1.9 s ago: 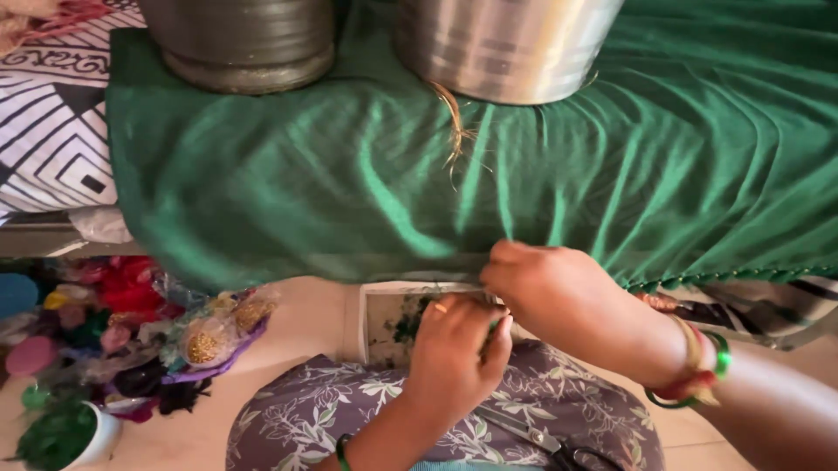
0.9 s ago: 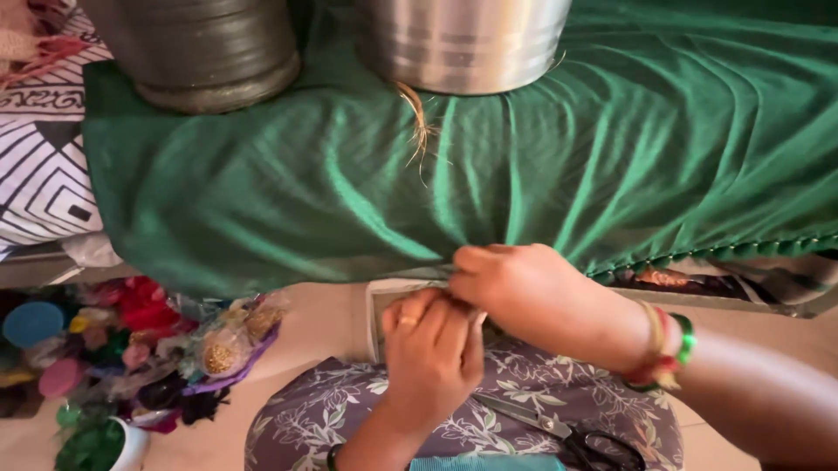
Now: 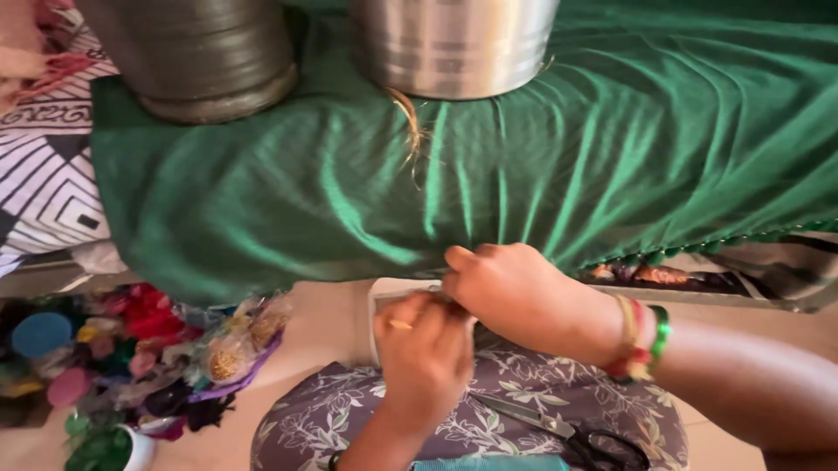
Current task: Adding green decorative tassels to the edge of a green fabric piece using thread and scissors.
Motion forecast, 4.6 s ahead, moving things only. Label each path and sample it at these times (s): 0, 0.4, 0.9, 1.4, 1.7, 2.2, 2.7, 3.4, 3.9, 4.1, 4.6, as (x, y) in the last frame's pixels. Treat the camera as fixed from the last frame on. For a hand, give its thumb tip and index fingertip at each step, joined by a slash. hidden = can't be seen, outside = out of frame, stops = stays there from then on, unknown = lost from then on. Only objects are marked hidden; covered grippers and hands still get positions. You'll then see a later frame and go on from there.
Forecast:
green fabric with tasselled edge: (478, 177) (450, 180) (458, 175) (455, 174) (454, 175) (458, 176) (460, 176) (458, 176) (449, 174) (449, 176) (459, 178)
thin gold thread piece: hidden hidden (484, 317) (473, 299) (480, 302) hidden hidden hidden hidden hidden (501, 308)
left hand: (471, 321)/(470, 306) (481, 318)/(476, 310) (465, 301)/(470, 312) (458, 299)/(450, 301) (468, 309)/(467, 300) (494, 325)/(495, 314) (485, 324)/(480, 324) (494, 333)/(490, 327) (511, 332)/(506, 321) (507, 332)/(500, 320) (478, 316)/(483, 298)
right hand: (473, 301)/(473, 295) (498, 309)/(496, 305) (499, 306)/(494, 307) (499, 308)/(494, 304) (500, 306)/(495, 301) (528, 337)/(516, 325) (509, 321)/(495, 296) (516, 323)/(516, 311) (512, 318)/(511, 312) (513, 320)/(508, 311) (522, 322)/(520, 309)

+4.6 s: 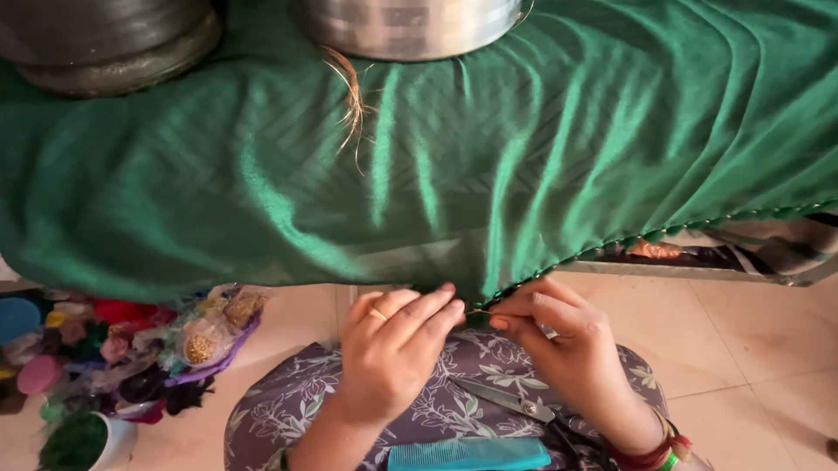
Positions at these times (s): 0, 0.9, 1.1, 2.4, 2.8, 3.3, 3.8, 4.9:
black-handled scissors: (532, 409) (532, 409) (532, 409) (532, 409) (532, 409) (532, 409) (621, 439) (551, 384)
green fabric with tasselled edge: (436, 164) (413, 159) (405, 163) (421, 160) (419, 158) (435, 160) (416, 187) (416, 177)
thin gold thread piece: (479, 311) hidden hidden hidden (470, 317) (466, 311) (455, 296) (449, 299)
left hand: (451, 321)/(457, 302) (472, 317)/(473, 308) (467, 316)/(464, 312) (454, 302)/(445, 308) (465, 341)/(460, 339) (464, 336)/(460, 331) (447, 307)/(441, 311) (439, 311)/(431, 316)
right hand: (503, 324)/(501, 311) (506, 329)/(493, 314) (493, 307)/(479, 288) (506, 312)/(514, 314) (490, 336)/(486, 332) (556, 415)/(543, 390) (644, 459)/(652, 442) (593, 438)/(596, 421)

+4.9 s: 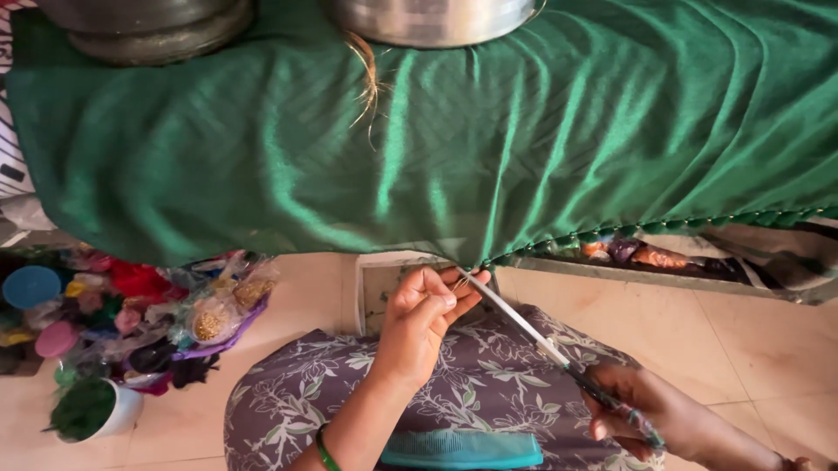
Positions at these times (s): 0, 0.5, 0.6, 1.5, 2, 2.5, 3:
black-handled scissors: (557, 356) (605, 340) (605, 327) (469, 286) (474, 287) (554, 354) (485, 399)
green fabric with tasselled edge: (445, 141) (451, 144) (444, 143) (418, 140) stops
needle with short green thread remnant: hidden hidden hidden (454, 306) (451, 305) (422, 315) (460, 302)
left hand: (450, 293)/(442, 298) (465, 259)/(457, 276) (463, 267)/(465, 266) (452, 287)/(465, 285) (450, 286)/(461, 286) (421, 289)/(432, 289) (458, 305)/(472, 300)
right hand: (593, 429)/(597, 414) (644, 413)/(654, 374) (648, 409)/(666, 375) (544, 366)/(569, 299) (538, 364)/(565, 300) (578, 412)/(603, 385) (467, 335)/(460, 321)

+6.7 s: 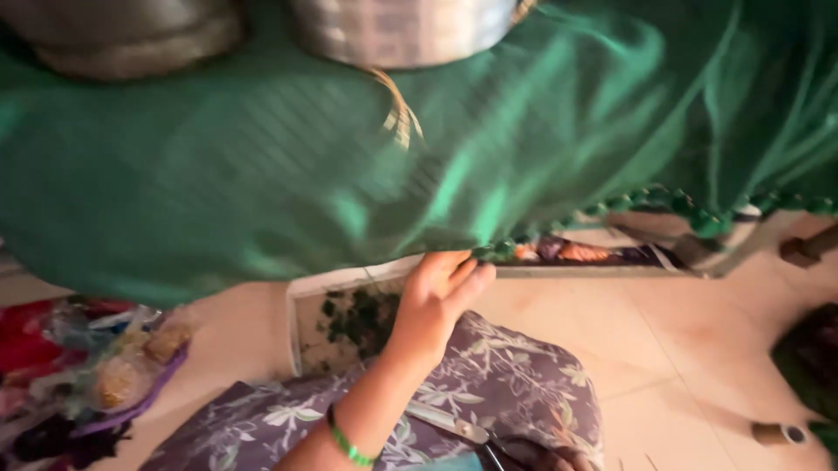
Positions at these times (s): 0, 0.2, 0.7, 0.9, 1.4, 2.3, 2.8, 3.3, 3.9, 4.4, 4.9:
black-handled scissors: (466, 429) (466, 429) outside (626, 435) (636, 360) (617, 335) (583, 398) (497, 425) stops
green fabric with tasselled edge: (445, 157) (418, 144) (427, 152) (426, 160) (427, 161) (428, 158) (423, 156) (414, 155) (394, 185) stops
left hand: (480, 273)/(471, 246) (492, 245)/(495, 234) (491, 278)/(491, 265) (480, 269)/(487, 267) (487, 295)/(489, 293) (481, 287)/(485, 289) (466, 256)/(472, 268) (486, 284)/(494, 286) (413, 352)/(420, 356) (381, 364)/(388, 365) (465, 384)/(469, 381)

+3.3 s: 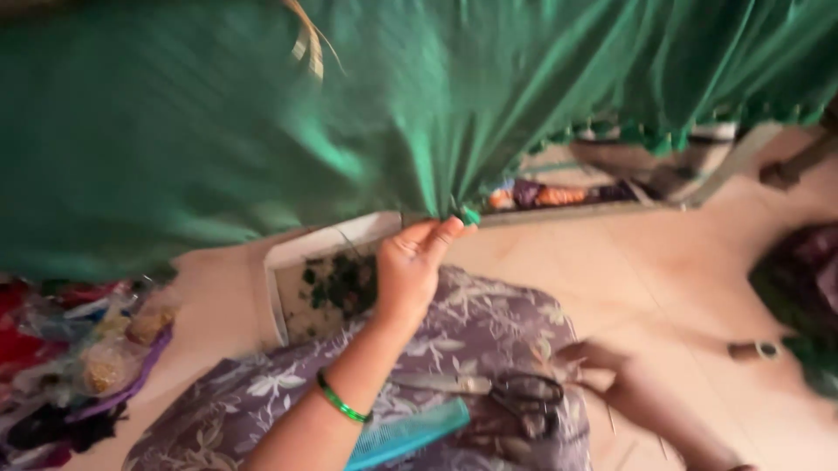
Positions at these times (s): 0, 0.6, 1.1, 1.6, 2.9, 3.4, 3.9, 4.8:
turquoise plastic comb: (403, 434) (403, 434) (403, 434) (403, 434) (488, 461) (621, 328) (562, 313) (511, 341)
green fabric with tasselled edge: (367, 98) (397, 129) stops
green thread bundle on a needle: hidden hidden hidden hidden (619, 290) (499, 354) (501, 351) (488, 341)
left hand: (453, 225)/(463, 228) (393, 304)/(401, 308) (362, 318)/(370, 319) (441, 327)/(447, 325) (576, 268)/(581, 256) (425, 374)/(430, 374) (438, 380)/(441, 379) (418, 383)/(419, 381)
right hand: (575, 387)/(566, 361) (745, 466)/(765, 466) (729, 439)/(737, 440) outside (553, 449)/(519, 425) (623, 348)/(632, 345) (591, 344)/(598, 330) (570, 373)/(557, 346)

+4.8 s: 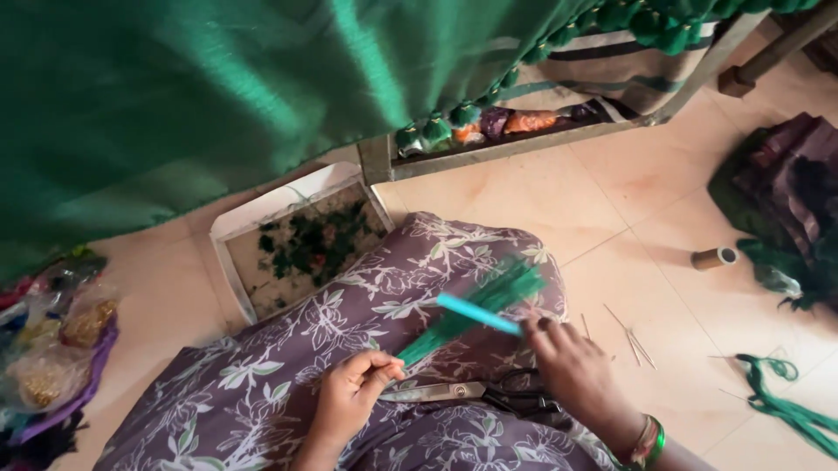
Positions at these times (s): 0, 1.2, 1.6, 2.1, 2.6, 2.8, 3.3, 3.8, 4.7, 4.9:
black-handled scissors: (465, 390) (465, 390) (465, 390) (465, 390) (465, 390) (465, 390) (465, 390) (465, 390) (618, 265) (664, 228)
turquoise plastic comb: (490, 318) outside stops
green fabric with tasselled edge: (262, 85) (262, 85) (262, 85) (298, 69) (297, 80) (291, 69) (291, 38) (291, 35) (285, 61) (280, 62)
green thread bundle on a needle: (465, 317) hidden (526, 286) (676, 261) (495, 286) (475, 270) (639, 249) (533, 313) stops
left hand: (393, 370)/(395, 367) (438, 351)/(434, 336) (462, 320)/(453, 319) (423, 176)/(448, 187) (377, 218)/(396, 226) (393, 212)/(408, 220) (423, 176)/(471, 164) (420, 171)/(465, 169) (477, 189)/(475, 180) (482, 194)/(477, 184)
right hand: (553, 339)/(538, 312) (481, 350)/(453, 326) (718, 194)/(684, 198) (689, 213)/(690, 201) (461, 215)/(455, 213) (468, 215)/(462, 209) (667, 220)/(660, 202) (511, 388)/(493, 378) unknown

